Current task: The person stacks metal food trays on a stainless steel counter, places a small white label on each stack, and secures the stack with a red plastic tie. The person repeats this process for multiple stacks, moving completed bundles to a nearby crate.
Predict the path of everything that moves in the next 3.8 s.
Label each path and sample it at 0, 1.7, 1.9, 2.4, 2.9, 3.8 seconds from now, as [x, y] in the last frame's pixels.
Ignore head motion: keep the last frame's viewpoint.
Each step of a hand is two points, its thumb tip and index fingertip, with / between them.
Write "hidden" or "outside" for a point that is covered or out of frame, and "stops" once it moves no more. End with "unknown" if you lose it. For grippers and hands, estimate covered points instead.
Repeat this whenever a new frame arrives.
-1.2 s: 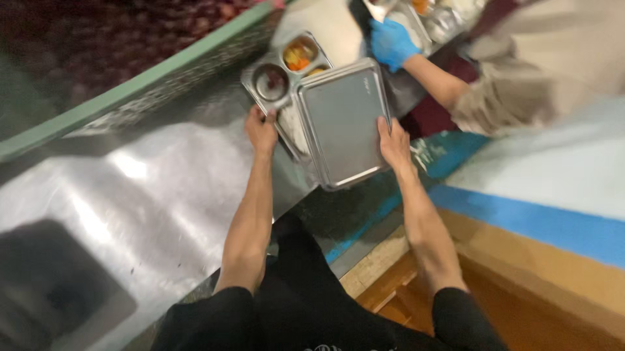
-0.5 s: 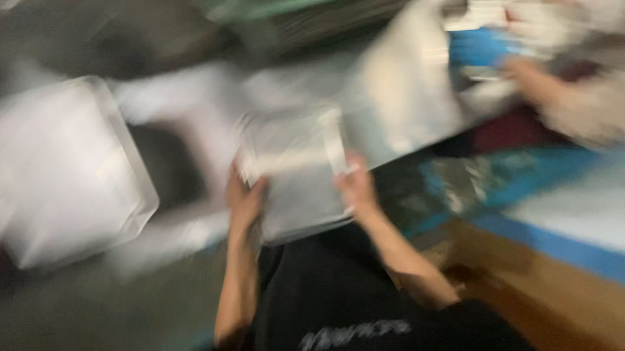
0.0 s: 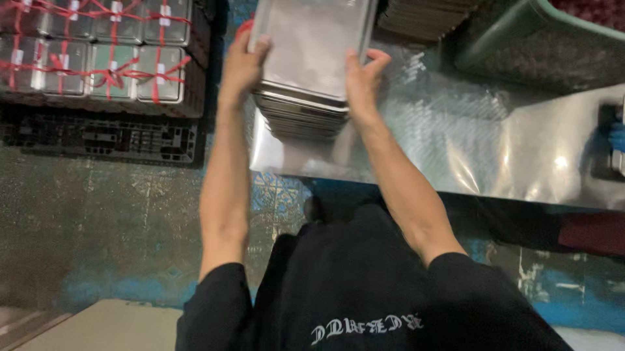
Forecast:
flat steel tray lid: [311, 41] [345, 85] stops
left hand: [273, 30]/[269, 23] [212, 14]/[214, 13] outside outside outside outside/[244, 1]
right hand: [353, 49]/[372, 49] outside outside [246, 91]/[250, 91] outside [252, 3]/[254, 5]

